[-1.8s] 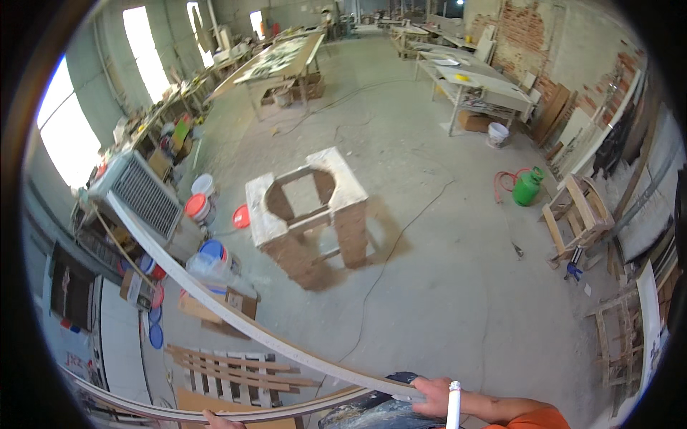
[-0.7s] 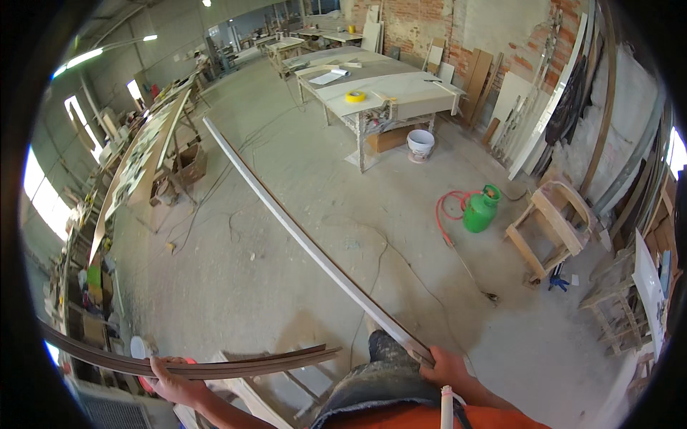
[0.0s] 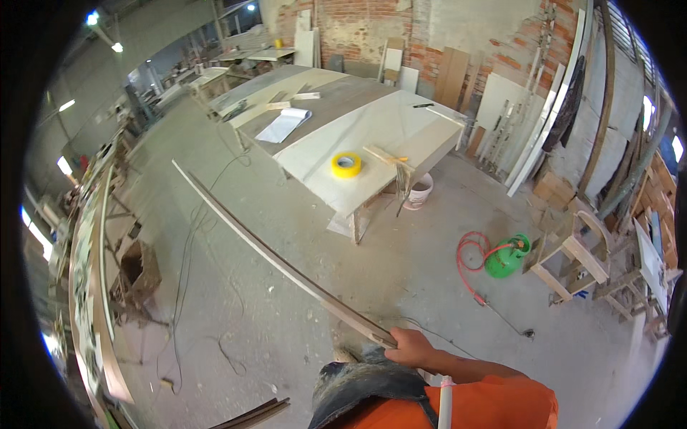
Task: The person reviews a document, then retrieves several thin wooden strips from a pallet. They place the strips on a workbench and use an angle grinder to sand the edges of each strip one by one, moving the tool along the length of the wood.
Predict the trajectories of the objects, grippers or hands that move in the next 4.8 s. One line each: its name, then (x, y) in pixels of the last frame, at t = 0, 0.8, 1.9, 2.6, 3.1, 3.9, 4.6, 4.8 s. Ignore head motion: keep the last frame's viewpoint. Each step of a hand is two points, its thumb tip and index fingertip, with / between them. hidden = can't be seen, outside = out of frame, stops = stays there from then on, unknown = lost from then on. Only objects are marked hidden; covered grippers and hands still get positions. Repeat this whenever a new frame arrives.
bundle of brown wooden strips: (252, 414) (113, 164) (214, 97) (254, 94) (270, 93) (276, 92) (269, 93) (269, 93)
bundle of pale wooden strips: (274, 261) (244, 119) (258, 92) (269, 89) (276, 90) (276, 93) (267, 90) (263, 89)
medium-length thin wooden strip: hidden (259, 152) hidden (237, 112) (243, 109) hidden hidden hidden
left hand: outside (147, 210)/(141, 208) (198, 117)/(197, 117) (235, 103)/(237, 102) (252, 99)/(256, 98) (261, 96)/(265, 94) (253, 98)/(258, 92) (248, 92)/(252, 84)
right hand: (386, 350)/(395, 339) (263, 165)/(269, 167) (231, 121)/(235, 123) (223, 117)/(223, 119) (229, 111)/(230, 114) stops

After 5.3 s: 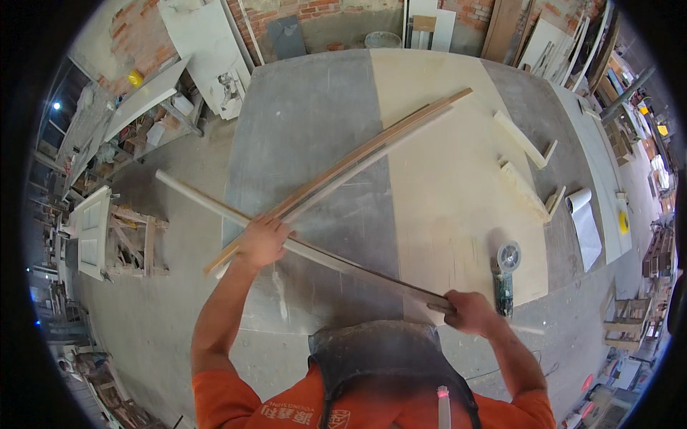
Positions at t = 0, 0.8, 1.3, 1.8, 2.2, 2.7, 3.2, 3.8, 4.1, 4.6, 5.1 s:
bundle of pale wooden strips: (301, 248) (318, 264) (325, 255) (332, 227) (343, 212) (344, 209) (344, 206) (349, 198) (356, 192) (365, 216) (365, 216)
medium-length thin wooden strip: hidden hidden hidden (446, 210) (446, 225) (445, 223) (447, 223) (442, 233) stops
short wooden piece: hidden hidden hidden hidden hidden hidden hidden (461, 250) (449, 269) (434, 322) (475, 294)
teal angle grinder: (505, 279) (505, 279) (505, 279) (505, 279) (505, 279) (505, 279) (505, 279) (505, 279) (505, 279) (505, 279) (490, 272)
left hand: (283, 246)/(285, 230) (189, 272)/(183, 277) (151, 287)/(148, 295) (229, 295)/(221, 297) (294, 262)/(283, 263) (311, 245)/(296, 243) (310, 236)/(301, 231) (308, 235)/(300, 228) (325, 233)/(318, 223) (422, 320)/(425, 320) (474, 304)/(476, 298)
right hand: (446, 317)/(448, 301) (471, 249)/(459, 237) (497, 215)/(489, 205) (461, 243)/(463, 240) (446, 253)/(451, 250) (443, 252)/(450, 248) (449, 253)/(454, 250) (464, 258)/(458, 252) (448, 279)/(453, 268) (441, 335)/(447, 318) (483, 314)/(495, 304)

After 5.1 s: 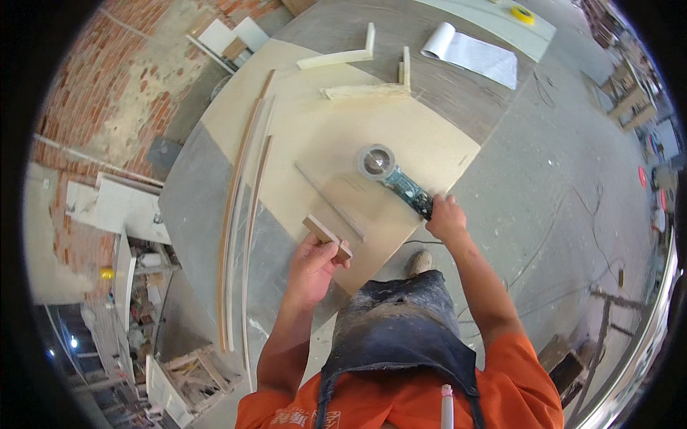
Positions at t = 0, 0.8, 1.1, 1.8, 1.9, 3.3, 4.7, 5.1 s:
short wooden piece: (326, 238) (293, 216) (288, 210) (319, 203) (321, 205) (325, 207) (307, 206) (308, 206)
teal angle grinder: (400, 184) (395, 190) (430, 226) (407, 282) (406, 283) (404, 273) (397, 255) (393, 251)
left hand: (333, 247)/(337, 239) (290, 215)/(293, 210) (284, 206)/(288, 204) (316, 198)/(320, 198) (318, 200)/(320, 200) (323, 203)/(322, 207) (303, 205)/(305, 200) (305, 207)/(308, 202)
right hand: (431, 223)/(437, 204) (399, 202)/(393, 206) (429, 239)/(423, 213) (403, 279)/(405, 230) (400, 279)/(404, 231) (397, 266)/(400, 221) (380, 260)/(393, 210) (376, 256)/(387, 202)

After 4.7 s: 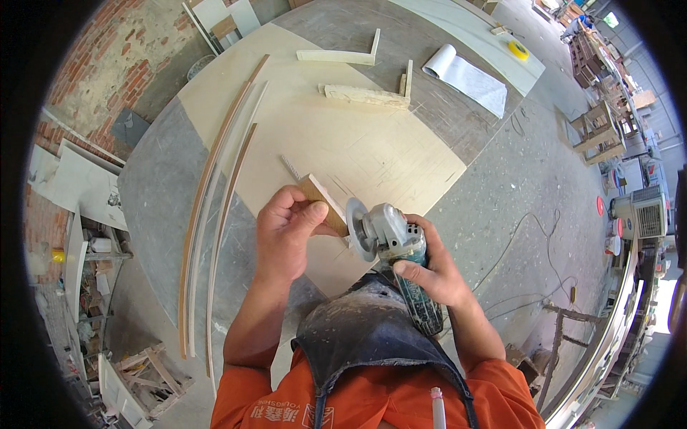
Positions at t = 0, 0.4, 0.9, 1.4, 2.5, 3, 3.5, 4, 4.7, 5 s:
short wooden piece: (324, 205) (326, 204) (334, 212) (323, 210) (328, 214) (316, 211) (327, 208) (391, 219) (409, 229) (410, 230)
teal angle grinder: (406, 263) (404, 258) (403, 241) (393, 238) (403, 255) (395, 265) (431, 275) (416, 292) stops
left hand: (322, 203)/(322, 198) (323, 205)/(325, 200) (333, 212)/(330, 204) (329, 213)/(325, 204) (323, 217)/(320, 209) (313, 212)/(309, 206) (323, 203)/(327, 194) (382, 226)/(389, 219) (395, 233)/(405, 228) (398, 236)/(407, 229)
right hand: (394, 267)/(404, 219) (391, 263)/(401, 210) (392, 247)/(404, 192) (380, 248)/(395, 188) (401, 255)/(391, 206) (388, 265)/(386, 221) (434, 254)/(428, 236) (431, 270)/(412, 278) (425, 264)/(417, 265) (424, 266)/(417, 266)

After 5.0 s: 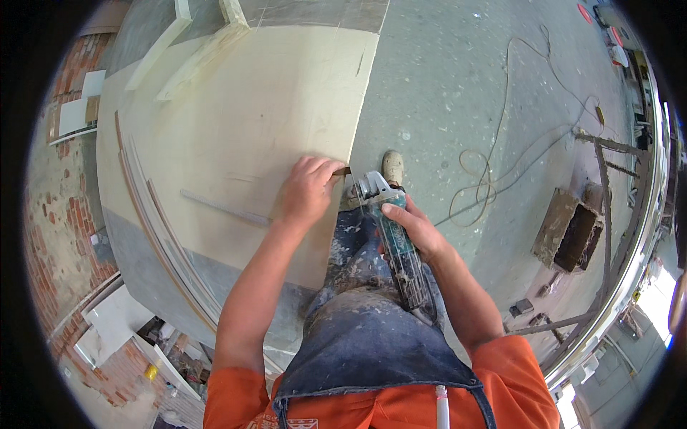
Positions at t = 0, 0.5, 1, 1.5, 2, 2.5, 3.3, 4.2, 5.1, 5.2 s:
medium-length thin wooden strip: (229, 209) (229, 209) (239, 209) (255, 226) (289, 222) (290, 222) (289, 223) (273, 214) (270, 228) (271, 230)
short wooden piece: (337, 172) (280, 147) stops
teal angle grinder: (395, 236) (428, 240) (430, 245) (439, 241) (410, 255) (408, 253) (406, 249) (418, 245) (433, 141) (429, 140)
left hand: (335, 178)/(340, 165) (275, 160)/(263, 144) (228, 195)/(225, 198) (265, 218)/(260, 201) (308, 219)/(312, 202) (311, 218)/(315, 201) (312, 220)/(317, 203) (297, 222)/(306, 209) (326, 252)/(310, 256) (327, 254)/(311, 257)
right hand: (384, 204)/(383, 197) (429, 203)/(416, 223) (431, 209)/(417, 225) (444, 212)/(430, 221) (405, 228)/(398, 224) (398, 231)/(393, 219) (396, 224)/(394, 216) (410, 216)/(407, 220) (407, 112)/(403, 115) (400, 113)/(397, 114)

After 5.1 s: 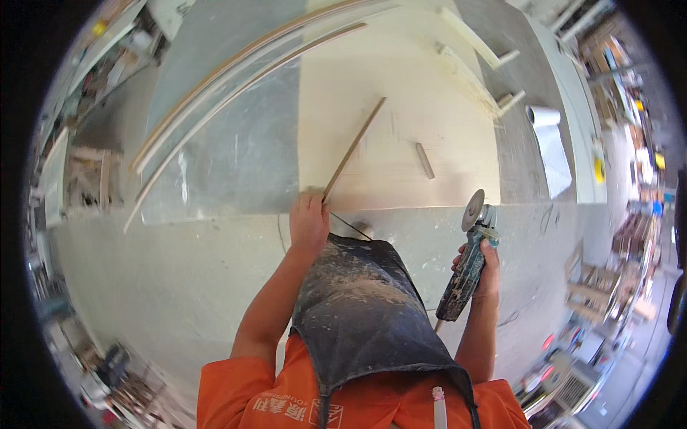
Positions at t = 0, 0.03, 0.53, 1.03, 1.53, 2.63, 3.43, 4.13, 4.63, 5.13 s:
medium-length thin wooden strip: (349, 156) (348, 157) (334, 190) (331, 193) (334, 182) (337, 177) (337, 177) (334, 177) (335, 177) (343, 176)
teal angle grinder: (469, 261) (470, 258) (455, 242) (403, 211) (354, 218) (414, 146) (376, 188) (365, 193) (426, 131) (470, 149)
left hand: (327, 211)/(320, 196) (325, 212)/(319, 198) (303, 240)/(299, 229) (310, 239)/(304, 229) (321, 221)/(313, 211) (318, 227)/(309, 213) (320, 224)/(312, 214) (322, 222)/(314, 213) (318, 223)/(311, 213) (316, 231)/(312, 218)
right hand: (487, 240)/(473, 238) (487, 236)/(473, 234) (459, 220)/(457, 199) (390, 213)/(396, 173) (360, 241)/(354, 194) (406, 156)/(413, 121) (384, 215)/(378, 167) (373, 213)/(362, 171) (413, 135)/(423, 106) (465, 121)/(471, 114)

